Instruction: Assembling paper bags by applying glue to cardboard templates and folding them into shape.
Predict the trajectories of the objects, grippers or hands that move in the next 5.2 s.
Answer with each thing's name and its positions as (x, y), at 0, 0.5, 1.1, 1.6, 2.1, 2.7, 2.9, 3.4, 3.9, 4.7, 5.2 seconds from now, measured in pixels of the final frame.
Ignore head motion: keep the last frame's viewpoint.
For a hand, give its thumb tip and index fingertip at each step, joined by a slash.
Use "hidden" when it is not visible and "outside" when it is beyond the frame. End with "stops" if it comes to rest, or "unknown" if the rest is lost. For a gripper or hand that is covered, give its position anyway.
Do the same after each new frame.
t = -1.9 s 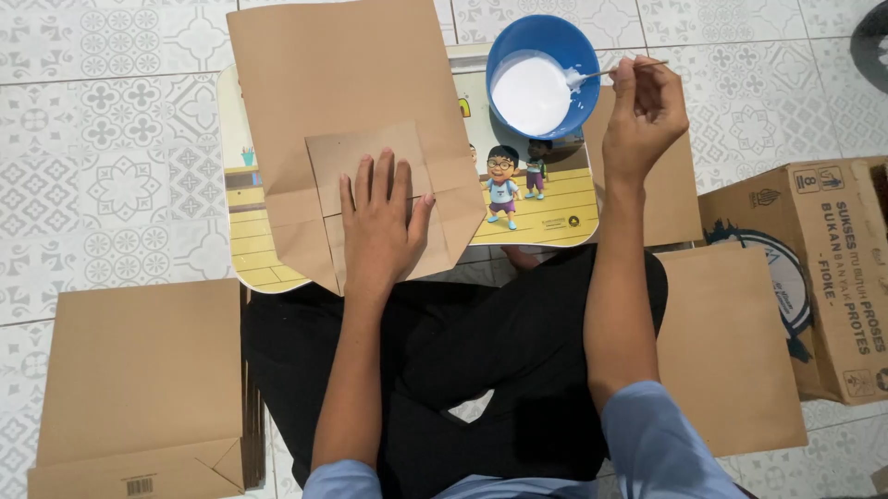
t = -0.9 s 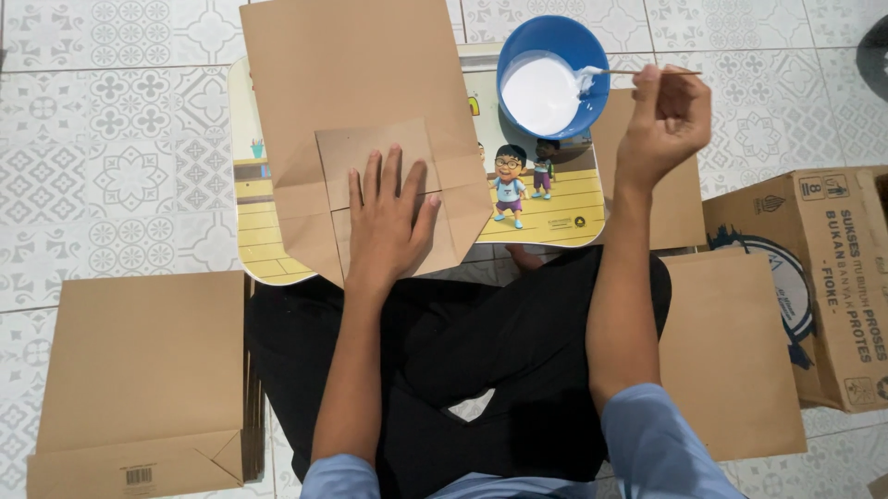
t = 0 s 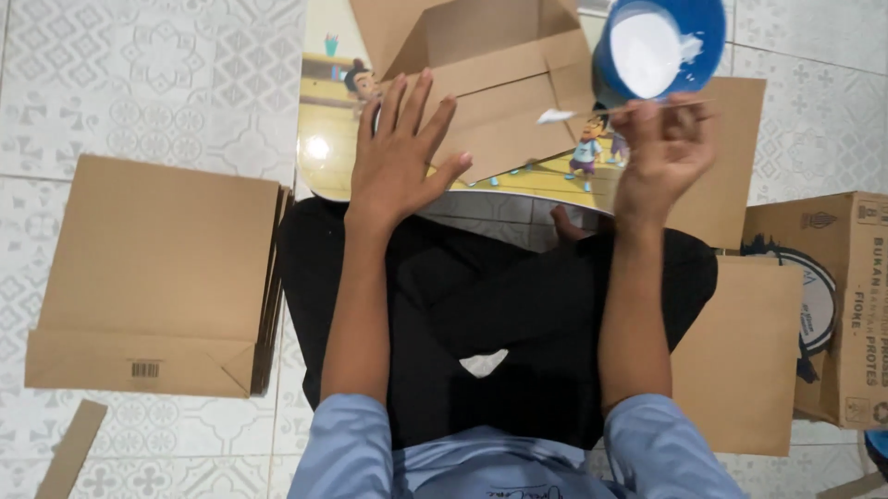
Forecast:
thin wooden glue stick: (617, 109) (546, 146) (544, 150) (544, 150) (547, 150) (564, 145) (568, 145) (579, 141) (584, 139) (593, 135) (624, 129)
left hand: (467, 156)/(449, 96) (457, 171)/(454, 104) (456, 173)/(453, 109) (453, 177)/(450, 109) (451, 173)/(447, 108) (448, 176)/(446, 109) (449, 176)/(445, 109) (446, 177)/(445, 110) (447, 177)/(445, 110) stops
right hand: (643, 106)/(670, 98) (560, 140)/(583, 130) (553, 145)/(577, 134) (556, 143)/(578, 133) (561, 140)/(583, 130) (574, 136)/(594, 128) (576, 135)/(598, 127) (588, 131)/(610, 123) (596, 127)/(621, 122) (603, 124)/(624, 117) (649, 117)/(669, 110)

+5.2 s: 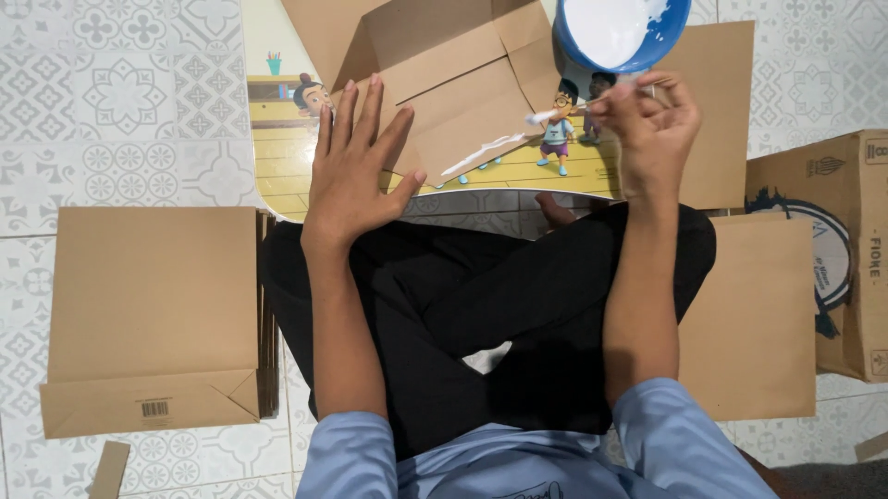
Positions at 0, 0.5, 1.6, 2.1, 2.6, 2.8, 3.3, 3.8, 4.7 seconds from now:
thin wooden glue stick: (594, 107) (702, 25) (694, 30) (701, 35) (602, 108) (593, 111) (593, 110) (551, 127) (593, 108)
right hand: (617, 91)/(639, 80) (713, 30)/(732, 26) (697, 32)/(700, 33) (723, 38)/(735, 43) (622, 105)/(645, 101) (607, 105)/(630, 99) (601, 107)/(623, 99) (564, 119)/(586, 112) (613, 103)/(633, 93)

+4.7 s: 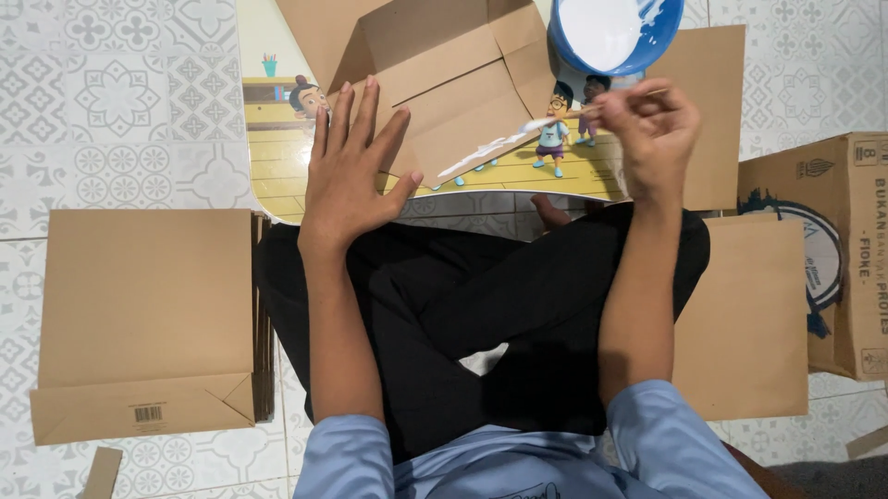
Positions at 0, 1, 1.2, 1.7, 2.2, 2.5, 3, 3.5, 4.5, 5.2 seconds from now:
brown paper bag with open bottom flaps: (420, 61) (415, 46) (413, 44) (411, 44) (410, 51) stops
thin wooden glue stick: (590, 109) (678, 52) (678, 53) (687, 54) (689, 84) (627, 105) (604, 109) (603, 107) (604, 102) (606, 96)
left hand: (417, 176)/(405, 109) (418, 178)/(404, 110) (414, 178)/(402, 110) (409, 184)/(395, 117) (407, 184)/(393, 119) (408, 183)/(395, 117) (406, 182)/(392, 116) stops
right hand: (610, 104)/(629, 95) (695, 51)/(721, 50) (688, 52)/(713, 50) (697, 52)/(719, 55) (711, 84)/(734, 86) (643, 101)/(668, 95) (618, 102)/(639, 97) (615, 102)/(637, 94) (614, 99)/(637, 95) (620, 96)/(640, 93)

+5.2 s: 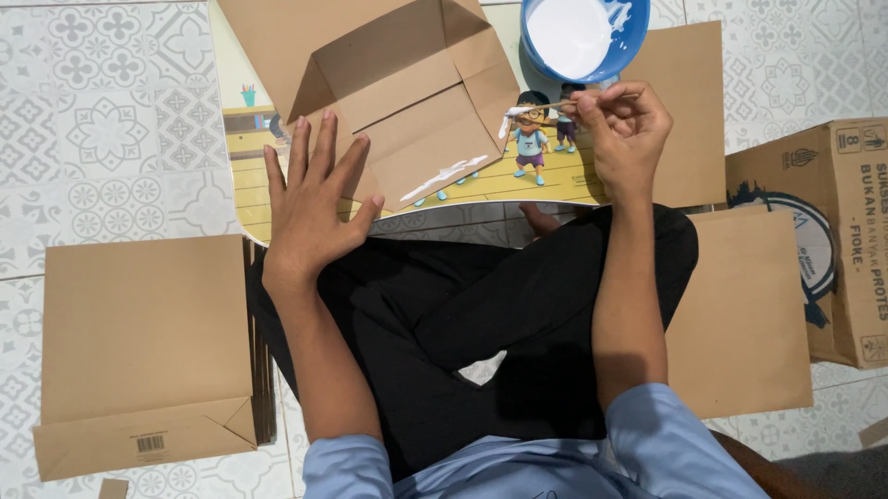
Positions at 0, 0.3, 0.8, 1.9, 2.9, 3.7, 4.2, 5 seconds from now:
brown paper bag with open bottom flaps: (372, 76) (373, 76) (374, 75) (376, 74) (395, 97) stops
thin wooden glue stick: (569, 103) (570, 102) (627, 68) (628, 67) (459, 162) (422, 172) (425, 172) (441, 173)
left hand: (377, 205)/(362, 140) (378, 205)/(363, 141) (380, 204)/(362, 140) (391, 197)/(369, 134) (390, 202)/(365, 146) (389, 207)/(345, 134) stops
right hand: (582, 101)/(601, 97) (583, 99)/(601, 99) (651, 79)/(668, 83) (636, 67)/(652, 69) (474, 159)/(495, 154) (431, 173)/(449, 167) (435, 174)/(451, 168) (448, 175)/(466, 169)

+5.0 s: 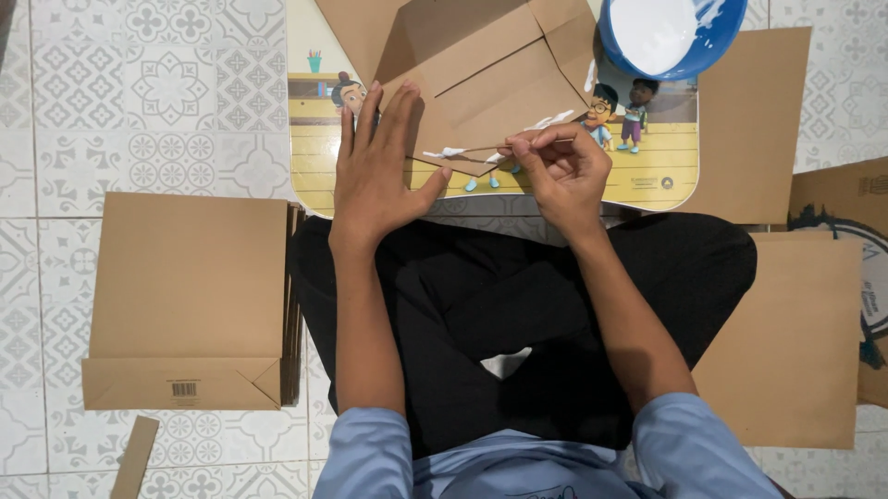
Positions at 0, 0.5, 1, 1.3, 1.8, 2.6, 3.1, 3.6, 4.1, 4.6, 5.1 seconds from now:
brown paper bag with open bottom flaps: (465, 53) (463, 53) (464, 52) (462, 49) (467, 50) (486, 56) (479, 64) stops
thin wooden glue stick: (508, 146) (514, 150) (533, 153) (577, 131) outside (735, 1) outside (492, 109) (476, 117) (478, 118) (482, 107)
left hand: (444, 175)/(410, 90) (444, 175)/(411, 91) (446, 176)/(419, 102) (449, 179)/(427, 111) (442, 222)/(434, 160) (445, 142)/(442, 96) (442, 156)/(435, 94) (444, 165)/(437, 85) stops
right hand: (514, 149)/(535, 145) (522, 153)/(544, 149) (535, 156)/(554, 154) (588, 122)/(617, 128) outside outside outside (503, 94)/(537, 98) (488, 109)/(511, 109) (492, 110)/(510, 113) (497, 98)/(516, 105)

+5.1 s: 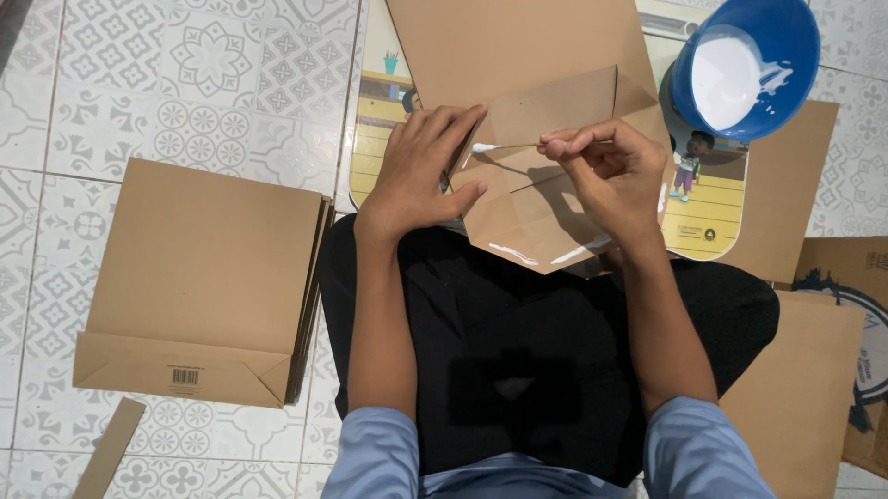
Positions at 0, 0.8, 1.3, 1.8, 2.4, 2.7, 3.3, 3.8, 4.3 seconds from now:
thin wooden glue stick: (534, 144) (601, 112) (775, 91) (786, 92) (599, 138) (529, 164) (537, 152) (740, 98) (706, 94)
right hand: (551, 138)/(568, 148) (621, 120)/(643, 123) (785, 86)/(823, 82) (799, 85)/(838, 84) (613, 132)/(642, 147) (539, 161)/(558, 170) (546, 152)/(564, 163) (760, 100)/(782, 108) (718, 101)/(742, 104)

